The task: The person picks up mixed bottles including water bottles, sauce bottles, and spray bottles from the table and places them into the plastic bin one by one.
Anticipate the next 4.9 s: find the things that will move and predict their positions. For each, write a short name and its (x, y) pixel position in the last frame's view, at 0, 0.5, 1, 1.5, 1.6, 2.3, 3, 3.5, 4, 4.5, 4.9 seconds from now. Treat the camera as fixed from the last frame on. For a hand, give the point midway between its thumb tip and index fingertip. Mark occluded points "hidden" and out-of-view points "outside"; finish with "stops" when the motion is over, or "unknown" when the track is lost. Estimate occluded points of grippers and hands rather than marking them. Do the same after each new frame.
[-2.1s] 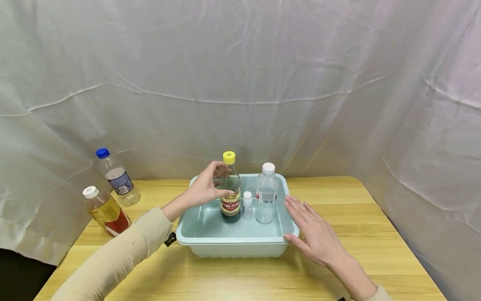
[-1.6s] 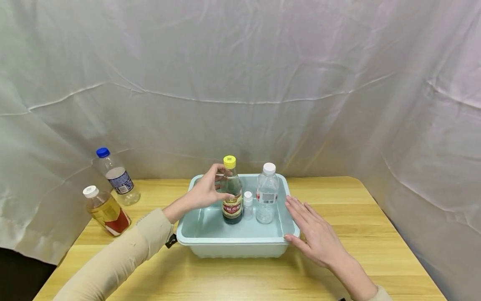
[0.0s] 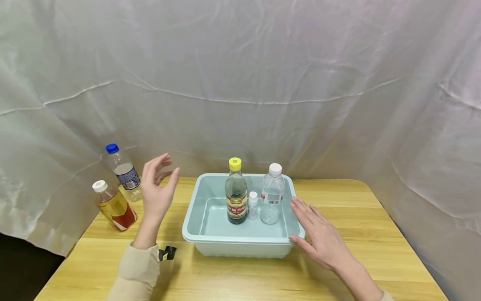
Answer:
white-capped bottle with yellow and red label: (116, 207) (116, 207) (116, 207) (116, 207) (115, 207) (115, 206) (116, 200) (118, 190) (124, 185) (134, 183) (148, 186)
left hand: (175, 163) (134, 166) (100, 176) (104, 186) (104, 188) (107, 190) (110, 183) (112, 175) (118, 168) (128, 167) (143, 170)

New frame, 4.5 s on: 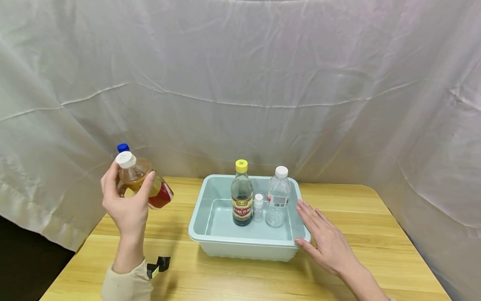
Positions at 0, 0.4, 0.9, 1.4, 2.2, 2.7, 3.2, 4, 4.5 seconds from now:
white-capped bottle with yellow and red label: (147, 181) (161, 184) (181, 188) (209, 196) (243, 206) (264, 213) (278, 218) (283, 226) (281, 226)
left hand: (138, 166) (153, 169) (174, 175) (205, 185) (247, 196) (268, 201) (281, 207) (286, 219) (286, 219)

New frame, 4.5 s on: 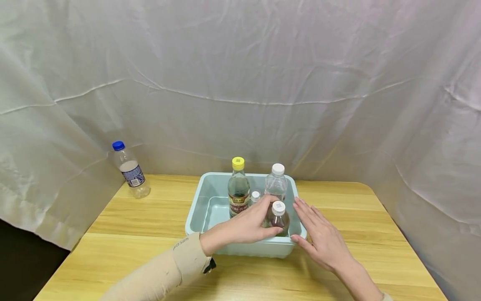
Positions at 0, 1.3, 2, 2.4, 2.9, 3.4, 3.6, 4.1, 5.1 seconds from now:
left hand: (283, 216) (243, 184) (160, 155) (135, 154) (125, 154) (122, 153) (123, 153) (125, 155) (132, 153)

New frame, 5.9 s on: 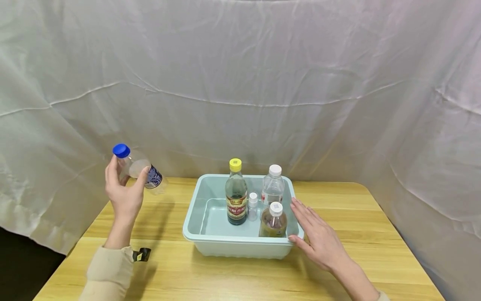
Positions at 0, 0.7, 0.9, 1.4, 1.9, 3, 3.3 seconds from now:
blue-capped clear water bottle: (141, 171) (146, 170) (149, 168) (169, 173) (196, 186) (237, 209) (240, 212)
left hand: (134, 160) (137, 162) (141, 162) (161, 166) (191, 178) (239, 198) (243, 202)

